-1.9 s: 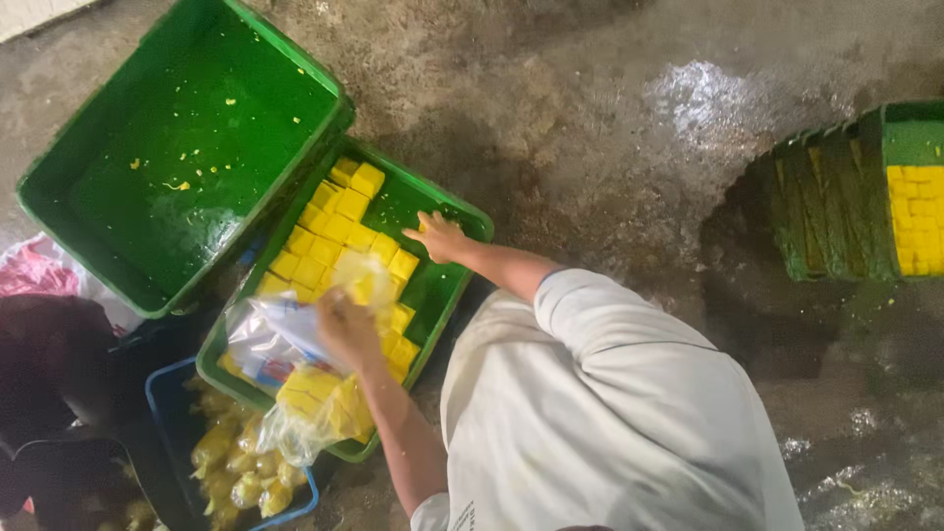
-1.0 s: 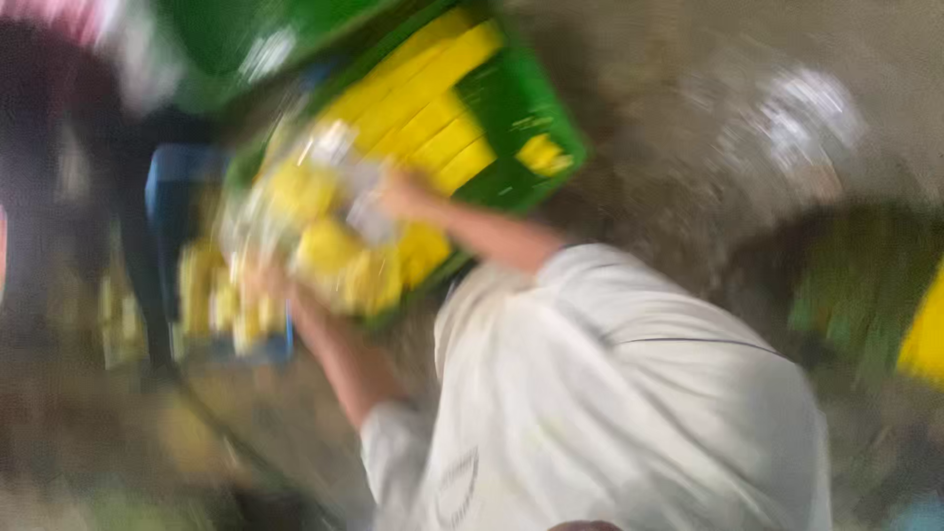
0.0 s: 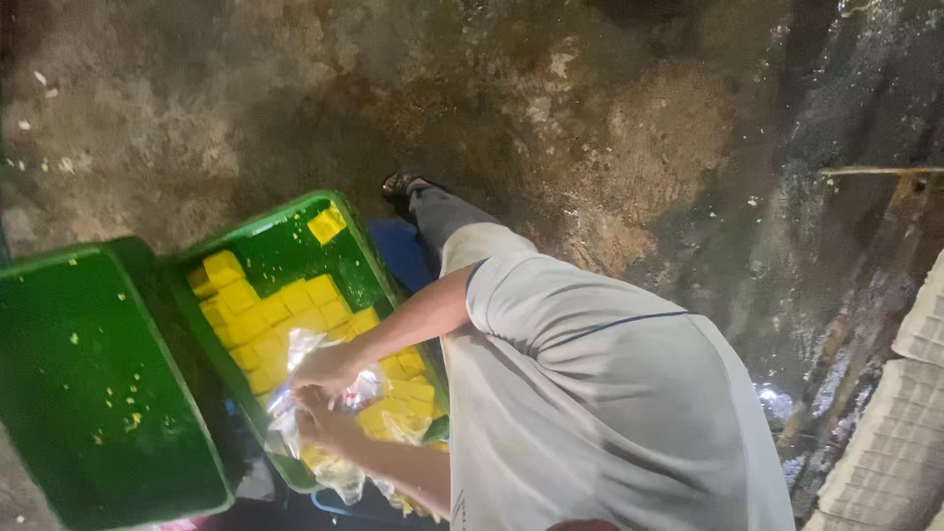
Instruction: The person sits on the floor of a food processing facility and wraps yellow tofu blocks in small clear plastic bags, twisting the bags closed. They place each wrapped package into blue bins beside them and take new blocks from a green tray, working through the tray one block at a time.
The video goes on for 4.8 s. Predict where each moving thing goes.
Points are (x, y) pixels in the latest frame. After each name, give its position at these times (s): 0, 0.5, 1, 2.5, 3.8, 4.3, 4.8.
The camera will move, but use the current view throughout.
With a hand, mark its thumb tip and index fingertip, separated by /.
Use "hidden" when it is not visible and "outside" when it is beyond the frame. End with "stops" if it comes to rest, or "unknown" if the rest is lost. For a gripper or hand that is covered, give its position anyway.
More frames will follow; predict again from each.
stack of printed clear plastic bags: (327, 369) (296, 374) (255, 386) stops
small clear plastic bag: (310, 410) (336, 392) (352, 408) (335, 417) (319, 353) (301, 279) (310, 295)
yellow tofu block: hidden hidden hidden hidden (298, 304) (256, 259) (299, 296)
left hand: (318, 390)/(299, 421) (333, 395)/(316, 414) (350, 395)/(332, 408) (326, 416)/(327, 469) (314, 357)/(314, 362) (285, 281)/(292, 293) (294, 288)/(286, 292)
right hand: (313, 407)/(305, 402) (340, 386)/(327, 381) (365, 389)/(333, 417) (349, 393)/(335, 417) (301, 330)/(259, 294) (251, 275)/(251, 281) (314, 301)/(310, 293)

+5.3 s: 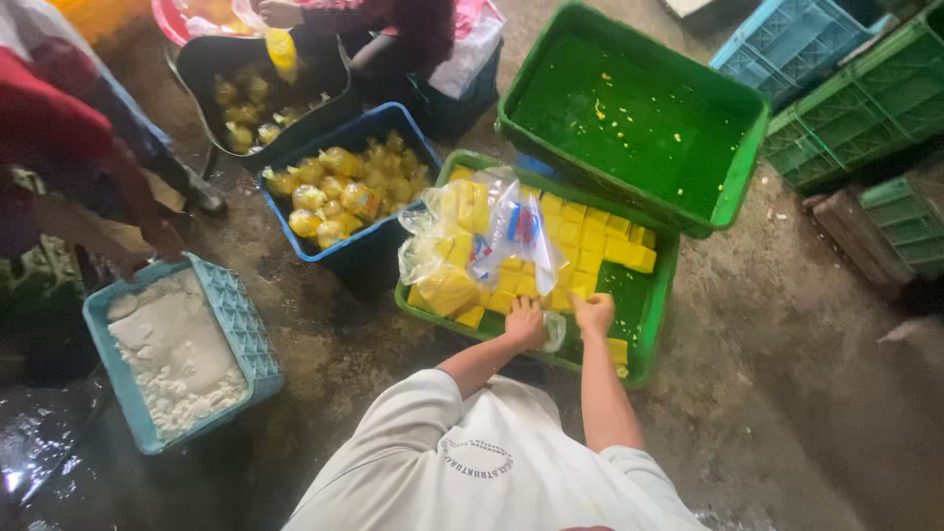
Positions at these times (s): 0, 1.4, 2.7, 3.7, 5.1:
small clear plastic bag: (550, 329) (550, 336) (486, 303) (537, 324) (545, 318)
yellow tofu block: (580, 295) (561, 332) hidden hidden hidden
yellow tofu block: hidden hidden (548, 295) (545, 325) hidden
left hand: (544, 334)/(540, 302) (567, 317)/(557, 300) (497, 287)/(511, 300) (538, 322)/(541, 307) (450, 214)/(449, 217)
right hand: (567, 281)/(589, 288) (547, 321)/(561, 306) (537, 279)/(578, 292) (534, 326)/(536, 310) (563, 297)/(559, 308)

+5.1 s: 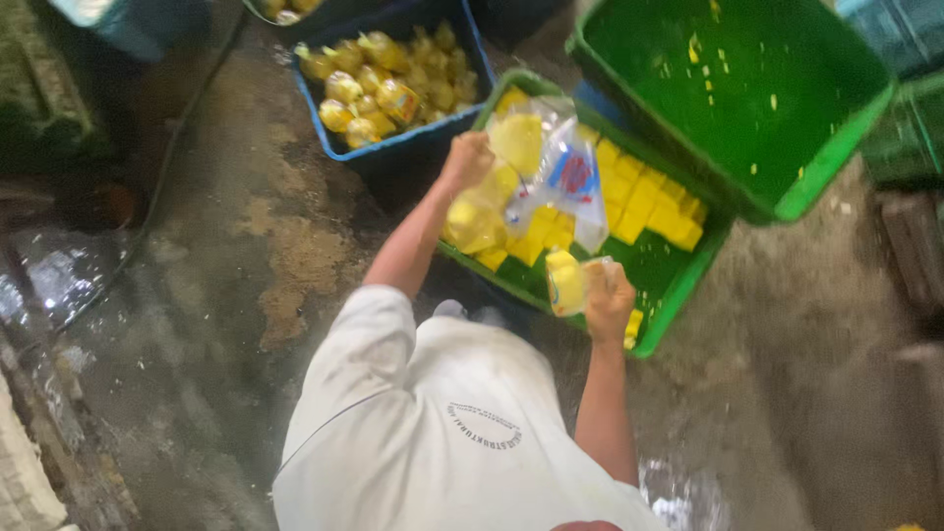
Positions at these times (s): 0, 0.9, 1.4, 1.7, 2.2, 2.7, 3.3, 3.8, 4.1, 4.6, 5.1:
stack of printed clear plastic bags: (568, 177) (568, 177) (568, 177) (568, 177) (568, 177) (568, 177) (568, 177) (568, 177) (528, 220) (526, 210) (616, 302)
bunch of tofu-filled plastic bags: (490, 177) (264, 152) (290, 17) outside outside outside outside outside hidden hidden hidden
small clear plastic bag: (572, 282) (205, 86) outside outside outside hidden hidden hidden hidden hidden hidden
left hand: (496, 146)/(494, 148) (241, 113)/(231, 110) (96, 54)/(94, 57) (81, 52)/(83, 57) outside outside (240, 38)/(254, 44) (406, 173)/(415, 164) (491, 218)/(510, 172) (499, 213)/(506, 190) (614, 314)/(619, 297)
right hand: (597, 264)/(589, 274) (264, 142)/(279, 125) outside outside outside outside (153, 219)/(155, 221) (260, 273)/(267, 279) (391, 326)/(398, 331) (591, 255)/(593, 246) (626, 353)/(636, 337)

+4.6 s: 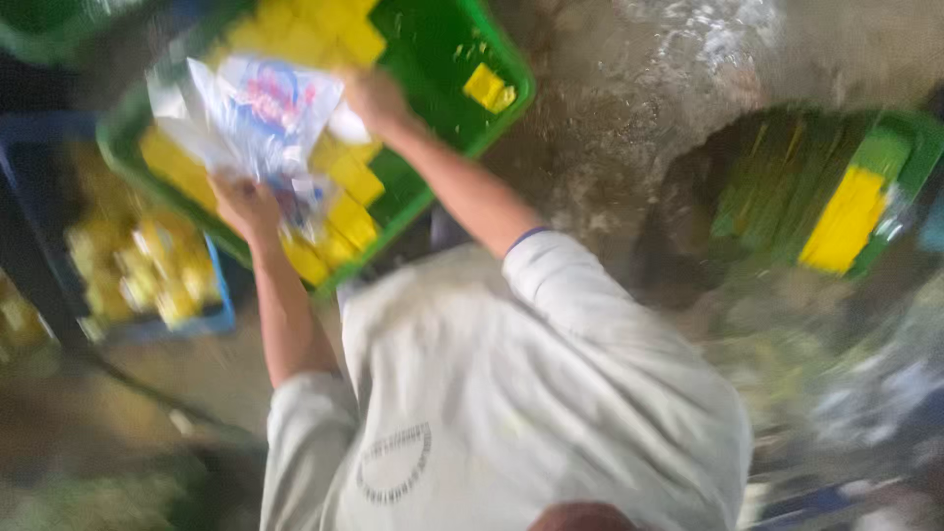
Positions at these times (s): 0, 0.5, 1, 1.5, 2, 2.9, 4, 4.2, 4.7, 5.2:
stack of printed clear plastic bags: (265, 125) (422, 35) (415, 32) (421, 28) (430, 108) (393, 45) stops
small clear plastic bag: hidden hidden hidden hidden (323, 115) (383, 177) (259, 230) (267, 243) (275, 267) (242, 207)
left hand: (262, 169)/(228, 152) (427, 61)/(408, 41) (408, 44)/(405, 29) (464, 92)/(382, 14) (364, 107)/(354, 98) (396, 169)/(386, 165) (294, 265)/(275, 233) (274, 257)/(242, 234) (261, 251)/(229, 244) (212, 210)/(194, 199)
right hand: (331, 74)/(319, 62) (484, 61)/(468, 36) (456, 24)/(451, 13) (439, 5)/(438, 5) (506, 74)/(493, 78) (397, 181)/(386, 160) (301, 200)/(285, 170) (294, 241)/(267, 215) (284, 275)/(258, 252) (243, 220)/(221, 197)

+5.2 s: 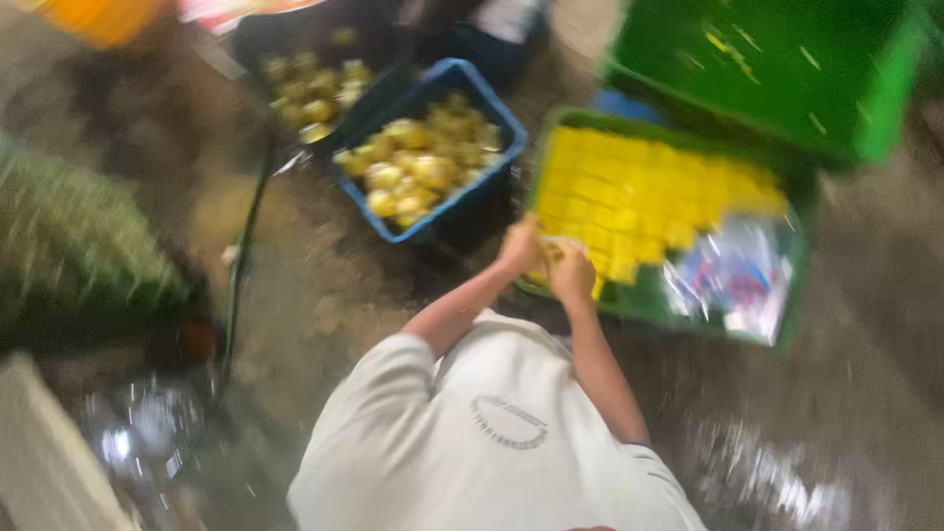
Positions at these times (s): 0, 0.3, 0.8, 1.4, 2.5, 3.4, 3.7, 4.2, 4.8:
small clear plastic bag: (555, 251) (520, 242) (505, 227) (577, 269) (581, 280) (561, 270) stops
yellow tofu block: hidden (621, 264) (589, 251) (572, 274) hidden hidden hidden hidden hidden
yellow tofu block: hidden hidden hidden (634, 265) (597, 284) (576, 264) hidden hidden hidden
yellow tofu block: hidden hidden hidden hidden hidden (628, 276) (628, 276) (627, 271) (572, 266)
left hand: (539, 234)/(540, 220) (504, 246)/(497, 227) (497, 235)/(484, 224) (563, 270)/(560, 248) (574, 275)/(562, 257) (548, 274)/(542, 267) (548, 273)/(543, 267) (564, 270)/(557, 259) (572, 251)/(567, 237)
right hand: (548, 256)/(556, 235) (617, 243)/(630, 253) (588, 235)/(605, 237) (615, 258)/(641, 252) (594, 278)/(604, 278) (550, 271)/(569, 271) (567, 268)/(590, 253) (609, 272)/(629, 252) (558, 270)/(573, 251)

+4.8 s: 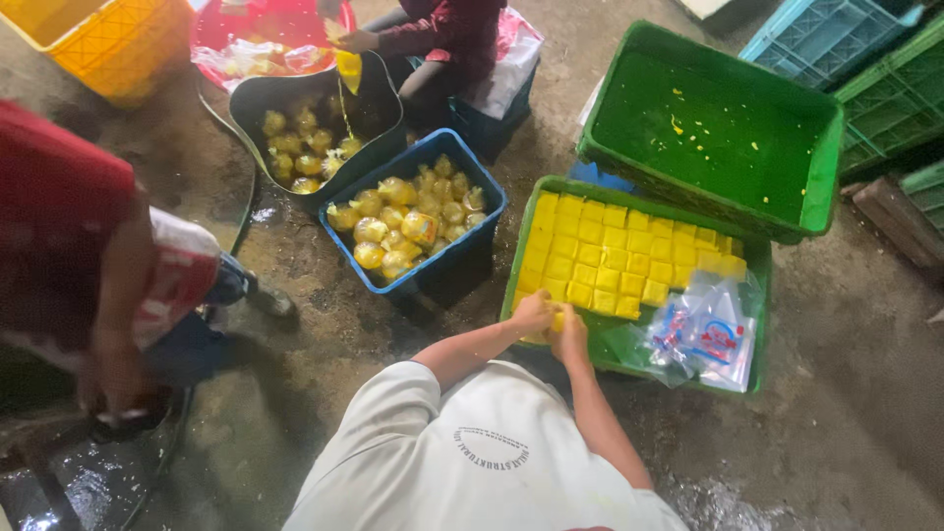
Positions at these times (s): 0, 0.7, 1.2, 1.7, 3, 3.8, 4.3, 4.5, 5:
stack of printed clear plastic bags: (704, 333) (704, 333) (704, 333) (704, 333) (746, 364) (717, 333) stops
small clear plastic bag: (547, 323) (551, 292) (507, 280) (581, 371) (660, 367) hidden hidden hidden hidden
small clear plastic bag: hidden hidden hidden hidden hidden (501, 278) (541, 290) (530, 298) (527, 299)
yellow tofu block: hidden hidden (549, 298) (653, 381) hidden hidden hidden hidden hidden
left hand: (557, 305)/(552, 292) (559, 289)/(573, 294) (512, 283)/(524, 279) (578, 373)/(589, 361) (671, 372)/(674, 368) (496, 249)/(498, 252) (507, 281)/(512, 290) (492, 288)/(493, 292) (515, 297)/(507, 255)
right hand: (544, 322)/(558, 305) (591, 262)/(581, 257) (542, 290)/(558, 294) (665, 389)/(662, 375) (724, 365)/(721, 369) (701, 342)/(743, 331) (576, 300)/(561, 288) (578, 295)/(559, 295) (546, 301)/(547, 323)

